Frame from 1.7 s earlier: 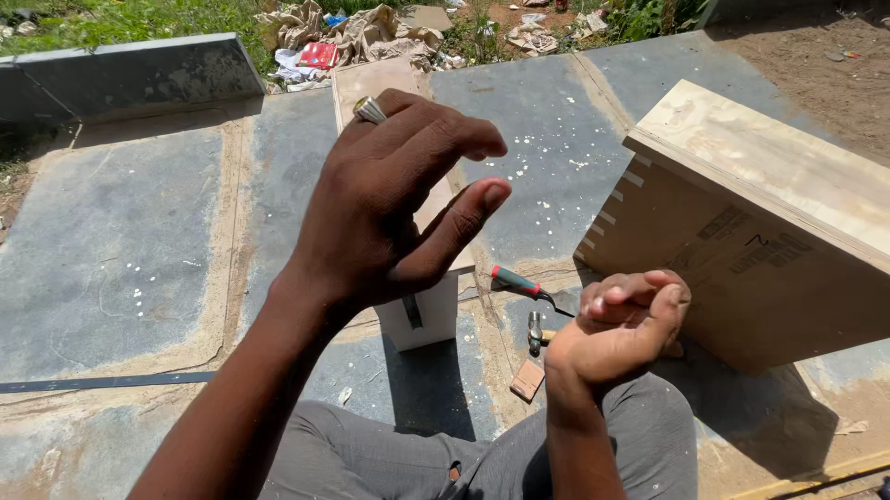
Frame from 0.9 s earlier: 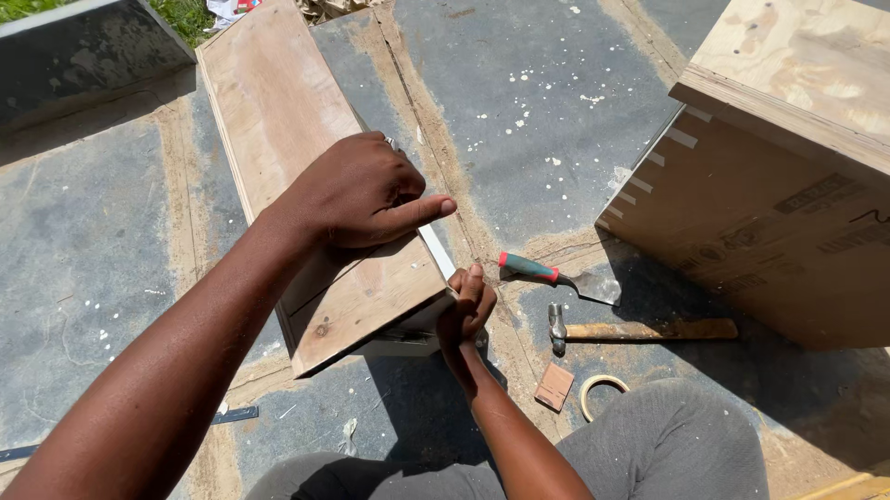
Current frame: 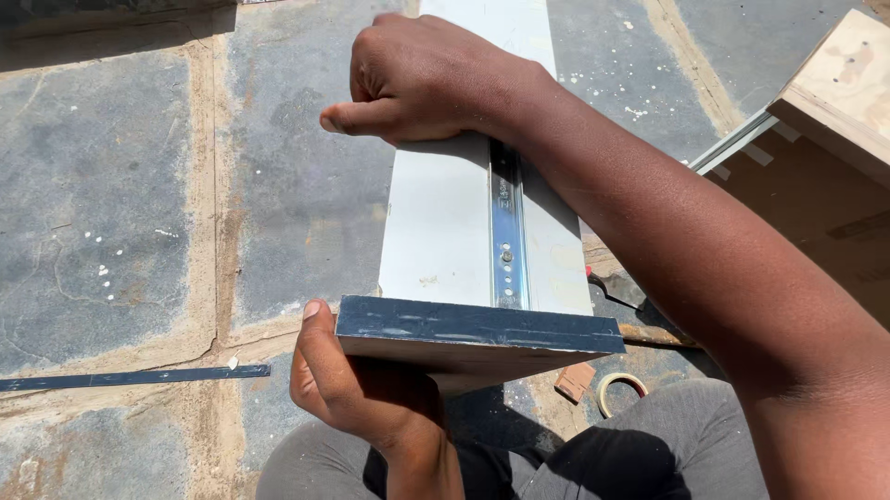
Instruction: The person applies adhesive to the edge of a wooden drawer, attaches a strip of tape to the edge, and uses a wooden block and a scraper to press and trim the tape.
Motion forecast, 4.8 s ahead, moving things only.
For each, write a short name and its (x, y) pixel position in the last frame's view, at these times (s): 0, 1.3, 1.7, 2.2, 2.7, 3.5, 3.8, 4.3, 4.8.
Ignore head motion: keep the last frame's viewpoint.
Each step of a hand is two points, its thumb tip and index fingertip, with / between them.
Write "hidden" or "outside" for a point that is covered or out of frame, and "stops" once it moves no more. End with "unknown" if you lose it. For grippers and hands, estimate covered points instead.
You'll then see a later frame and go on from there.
white wooden drawer with metal slide: (480, 229) (458, 261) (473, 277) (481, 271) (469, 235) (490, 231) (479, 237) (471, 257) (447, 262)
left hand: (312, 315)/(362, 315) (421, 388)/(397, 325) (414, 382)/(401, 339) (413, 390)/(396, 347) (385, 395)/(373, 335) (341, 355)/(369, 330) (344, 352)/(375, 332) (347, 364)/(379, 345) (324, 370)/(357, 340)
right hand: (326, 116)/(400, 127) (626, 184)/(607, 171) (592, 354)/(587, 299) (580, 356)/(580, 313) (614, 323)/(603, 285) (583, 331)/(587, 305) (582, 333)/(588, 308) (590, 358)/(573, 311) (590, 362)/(570, 306)

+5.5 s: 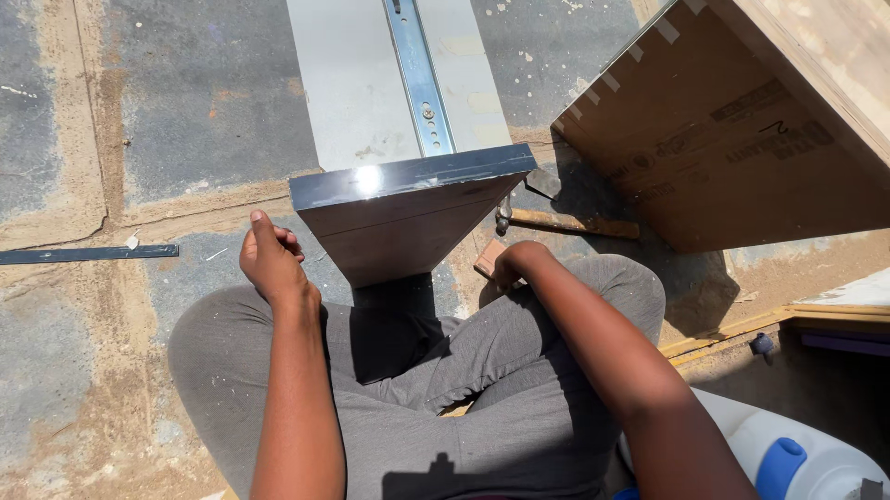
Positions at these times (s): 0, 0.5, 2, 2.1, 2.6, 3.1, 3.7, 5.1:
roll of masking tape: (520, 253) (500, 241) (500, 313) (507, 310) (521, 305) (508, 341) (480, 332) (405, 258)
left hand: (254, 214)/(280, 241) (273, 226)/(285, 244) (513, 332)/(495, 299) (527, 345)/(509, 313) (515, 326)/(505, 319) (478, 321)/(485, 308) (465, 316)/(469, 320) (396, 108)/(381, 130)
right hand: (496, 279)/(505, 283) (514, 220)/(507, 237) (534, 348)/(546, 303) (531, 348)/(553, 308) (529, 349)/(553, 320) (571, 341)/(571, 305) (512, 337)/(504, 304) (414, 206)/(387, 218)

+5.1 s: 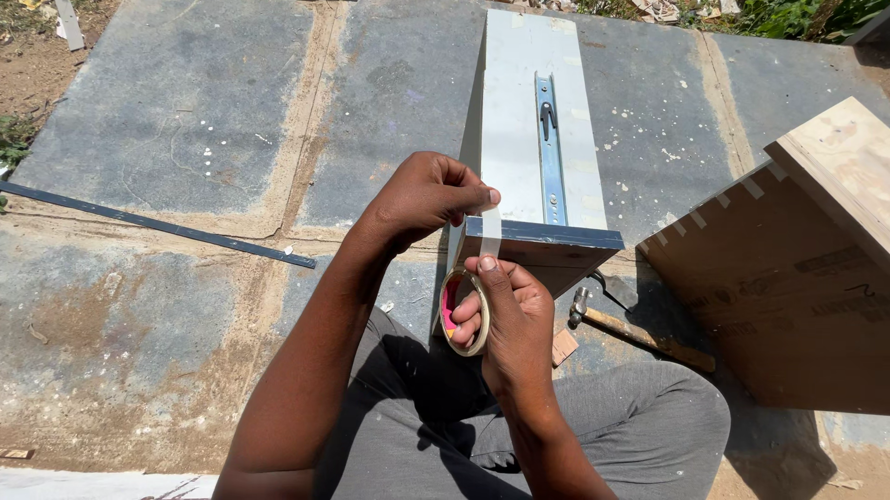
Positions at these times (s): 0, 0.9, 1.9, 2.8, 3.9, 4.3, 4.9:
roll of masking tape: (464, 311) (459, 317) (439, 381) (569, 371) (588, 305) (581, 301) (581, 296)
left hand: (495, 196)/(479, 208) (488, 226)/(469, 206) (502, 254)/(481, 229) (542, 266)/(516, 210) (610, 213)/(585, 206) (599, 228)/(577, 212) (605, 255)/(586, 233)
right hand: (490, 262)/(466, 268) (479, 268)/(456, 274) (478, 335)/(457, 340) (580, 358)/(566, 328) (607, 274)/(575, 273) (600, 264)/(570, 268) (598, 272)/(579, 279)

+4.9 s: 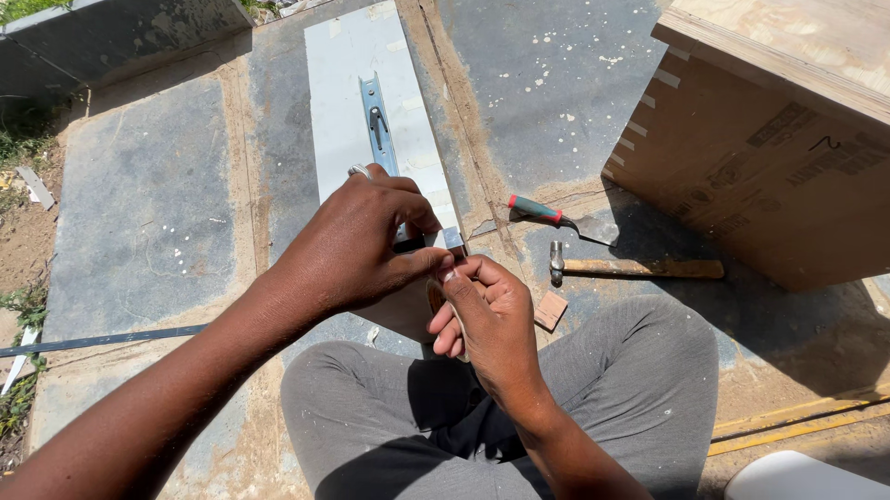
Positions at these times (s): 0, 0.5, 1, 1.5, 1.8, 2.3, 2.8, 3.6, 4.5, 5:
roll of masking tape: (445, 308) (456, 363) (448, 369) (399, 334) (404, 336) (405, 327) (406, 331) (418, 364) (338, 374) (346, 368)
left hand: (442, 261)/(421, 242) (442, 261)/(425, 229) (439, 330)/(433, 338) (381, 232)/(370, 231) (398, 246)/(370, 255) (395, 246)/(387, 235) (400, 283)/(372, 262) (405, 362)/(378, 323) (317, 258)/(315, 255) (351, 276)/(332, 278)
right hand: (451, 277)/(441, 289) (476, 323)/(458, 318) (445, 363)/(446, 303) (399, 300)/(381, 307) (404, 287)/(388, 297) (407, 285)/(393, 293) (415, 285)/(401, 301) (421, 357)/(414, 299) (337, 333)/(329, 330) (346, 319)/(342, 324)

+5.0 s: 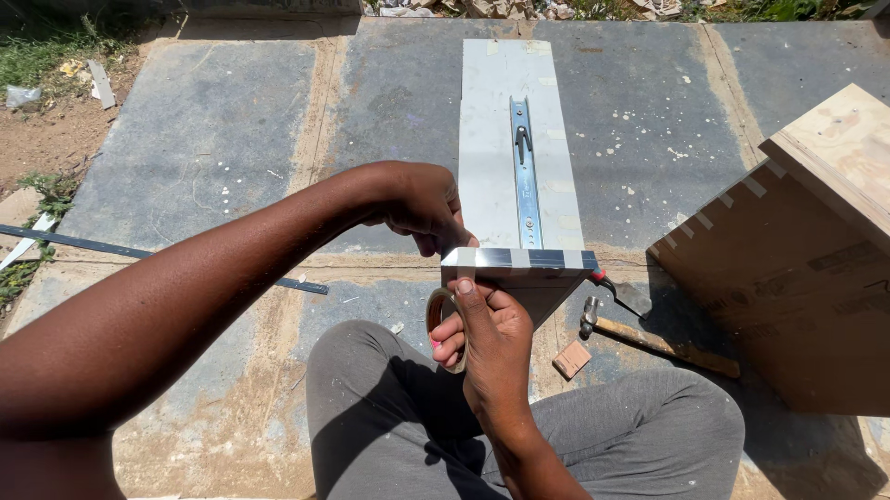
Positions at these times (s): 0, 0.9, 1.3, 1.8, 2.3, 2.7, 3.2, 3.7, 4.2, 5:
white wooden drawer with metal slide: (515, 204) (515, 204) (515, 204) (515, 204) (516, 195) (521, 191) (530, 189) (530, 193) (524, 196) (501, 194)
roll of masking tape: (446, 329) (450, 324) (457, 386) (636, 267) (624, 241) (625, 238) (635, 242) (640, 251) (636, 250) (600, 273)
left hand: (470, 249)/(444, 246) (475, 270)/(461, 245) (475, 279)/(464, 236) (478, 267)/(461, 232) (465, 269)/(459, 241) (474, 265)/(471, 234) (574, 274)/(564, 236) (592, 266)/(615, 219) (521, 277)/(516, 230) (485, 258)/(439, 223)
right hand: (467, 284)/(447, 289) (479, 284)/(461, 290) (480, 334)/(465, 335) (589, 277)/(639, 222) (584, 268)/(624, 221) (593, 264)/(633, 229) (601, 264)/(640, 227) (597, 263)/(636, 231) (595, 264)/(638, 229) (559, 266)/(586, 251)

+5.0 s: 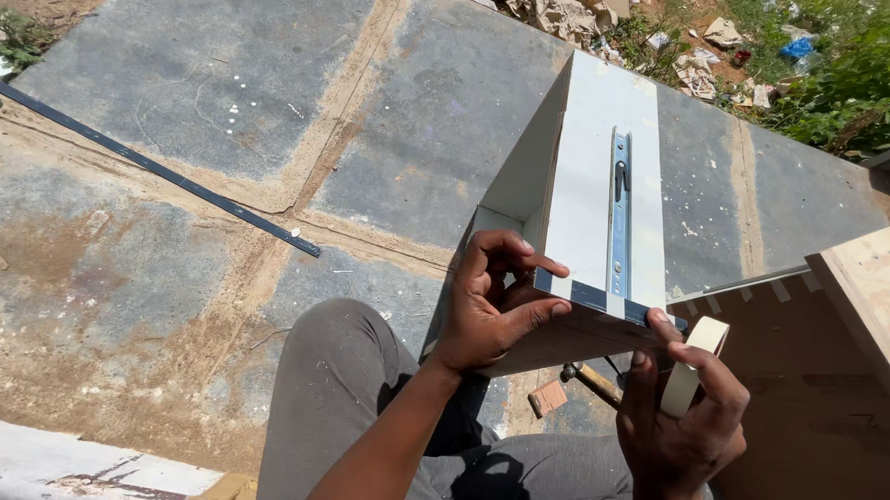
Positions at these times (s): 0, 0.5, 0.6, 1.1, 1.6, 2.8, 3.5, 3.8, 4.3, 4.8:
white wooden drawer with metal slide: (573, 236) (557, 217) (564, 222) (598, 235) (590, 236) (554, 229) (570, 227) (592, 234) (615, 241) (607, 254)
roll of masking tape: (694, 367) (693, 347) (704, 353) (696, 395) (722, 437) hidden hidden hidden hidden outside
left hand: (561, 306)/(527, 253) (576, 302)/(542, 244) (581, 308)/(557, 242) (567, 309)/(538, 255) (547, 291)/(527, 251) (581, 322)/(543, 252) (575, 317)/(538, 254) (580, 320)/(529, 267) (569, 310)/(542, 243) (550, 318)/(517, 251)
right hand: (641, 341)/(687, 341) (625, 326)/(669, 328) (658, 330)/(697, 331) (698, 397)/(747, 366) (761, 449)/(768, 426) (591, 330)/(598, 339) (608, 330)/(618, 343) (714, 371)/(716, 375) (732, 399)/(786, 395) (706, 383)/(739, 376)

